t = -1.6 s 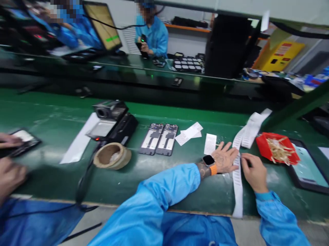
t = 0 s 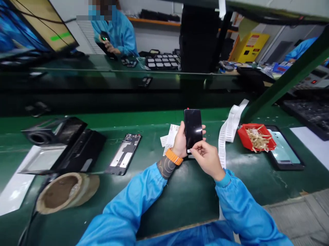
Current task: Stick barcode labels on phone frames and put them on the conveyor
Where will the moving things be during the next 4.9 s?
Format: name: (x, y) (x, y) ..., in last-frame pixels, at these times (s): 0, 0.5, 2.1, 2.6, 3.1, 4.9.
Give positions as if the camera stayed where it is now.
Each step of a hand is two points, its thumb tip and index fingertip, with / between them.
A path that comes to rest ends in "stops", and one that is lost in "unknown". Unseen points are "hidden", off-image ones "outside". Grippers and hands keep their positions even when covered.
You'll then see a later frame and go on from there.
black phone frame: (193, 128) (189, 130) (200, 163) (172, 114) (155, 85) (155, 85)
long white barcode label strip: (223, 140) (223, 140) (223, 140) (223, 140) (223, 140) (222, 157)
left hand: (182, 121)/(202, 125) (177, 120)/(197, 125) (189, 150)/(183, 151) unknown
right hand: (190, 150)/(192, 152) (190, 149)/(195, 149) (203, 151)/(199, 145) unknown

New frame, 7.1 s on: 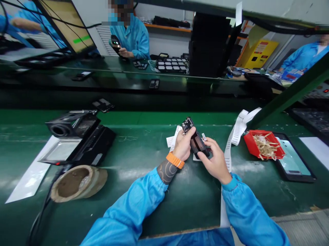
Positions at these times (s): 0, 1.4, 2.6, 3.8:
black phone frame: (195, 137) (179, 141) (194, 141) (197, 145)
left hand: (195, 127)/(191, 129) (164, 120)/(183, 123) (182, 127)/(195, 127) (186, 137)/(199, 134)
right hand: (199, 153)/(201, 145) (206, 143)/(203, 139) (201, 145)/(202, 145) (205, 145)/(203, 147)

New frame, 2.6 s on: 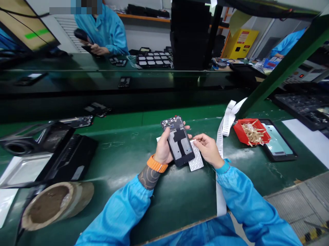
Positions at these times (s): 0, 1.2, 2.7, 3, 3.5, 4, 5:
black phone frame: (178, 141) (179, 146) (183, 147) (189, 141) (193, 143) (193, 143) (199, 136)
left hand: (169, 126)/(184, 123) (175, 135)/(189, 130) (171, 127)/(190, 134) (178, 126)/(196, 130) (189, 131)/(188, 129) (191, 131)/(188, 130) (199, 149)/(196, 129)
right hand: (193, 141)/(194, 141) (196, 141)/(195, 143) (198, 141)/(199, 143) (191, 146)/(193, 148) (195, 145)/(198, 145) (195, 145)/(198, 145) (196, 153)/(201, 157)

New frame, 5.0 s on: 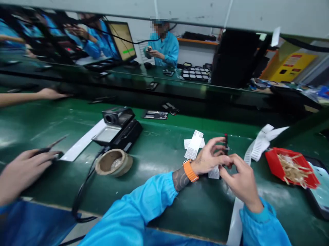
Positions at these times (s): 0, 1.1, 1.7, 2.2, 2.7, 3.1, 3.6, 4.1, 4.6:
black phone frame: (226, 149) (192, 87) (184, 89) stops
black phone frame: (171, 108) (171, 108) (171, 108) (214, 97) (219, 152) (209, 145) (207, 149) (207, 149) (210, 148)
small white barcode label: hidden hidden hidden hidden hidden (222, 156) (202, 170) (201, 171) hidden
left hand: (230, 159)/(227, 141) (195, 85)/(193, 85) unknown

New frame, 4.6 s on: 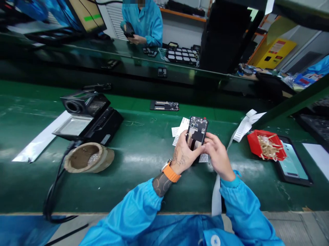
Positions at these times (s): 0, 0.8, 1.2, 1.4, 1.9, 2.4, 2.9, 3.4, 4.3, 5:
black phone frame: (196, 134) (201, 149) (199, 153) (196, 156) (194, 153) (189, 149) (196, 159) (193, 156) (194, 155) (199, 163)
left hand: (203, 146)/(193, 131) (198, 155)/(200, 144) (201, 154)/(202, 143) (202, 144)/(201, 143) (192, 133)/(203, 139) (177, 129)/(196, 137) (203, 150)/(207, 146) (192, 134)/(201, 140) (183, 134)/(201, 140) (187, 137)/(200, 140)
right hand: (204, 143)/(204, 137) (204, 144)/(203, 143) (204, 142)/(206, 153) (206, 143)/(209, 154) (202, 148)/(199, 148) (200, 152)/(198, 153) (207, 142)/(212, 135) (202, 148)/(199, 146) (200, 152)/(200, 156) (192, 156)/(192, 159)

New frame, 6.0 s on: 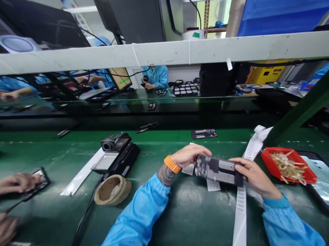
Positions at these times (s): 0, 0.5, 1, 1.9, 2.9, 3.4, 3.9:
black phone frame: (218, 171) (212, 127) (183, 103) (178, 110) stops
black phone frame: (204, 133) (204, 133) (204, 133) (218, 168) (211, 176) (210, 173) (214, 181)
left hand: (207, 151)/(212, 156) (205, 125)/(204, 126) (197, 110)/(193, 106) (220, 165)/(217, 155) (206, 152)/(223, 167) (200, 150)/(219, 163) (210, 156)/(223, 166)
right hand: (231, 164)/(228, 161) (254, 149)/(251, 148) (247, 151)/(244, 152) (222, 163)/(225, 153) (218, 170)/(218, 172) (217, 173)/(218, 178) (214, 172)/(213, 175)

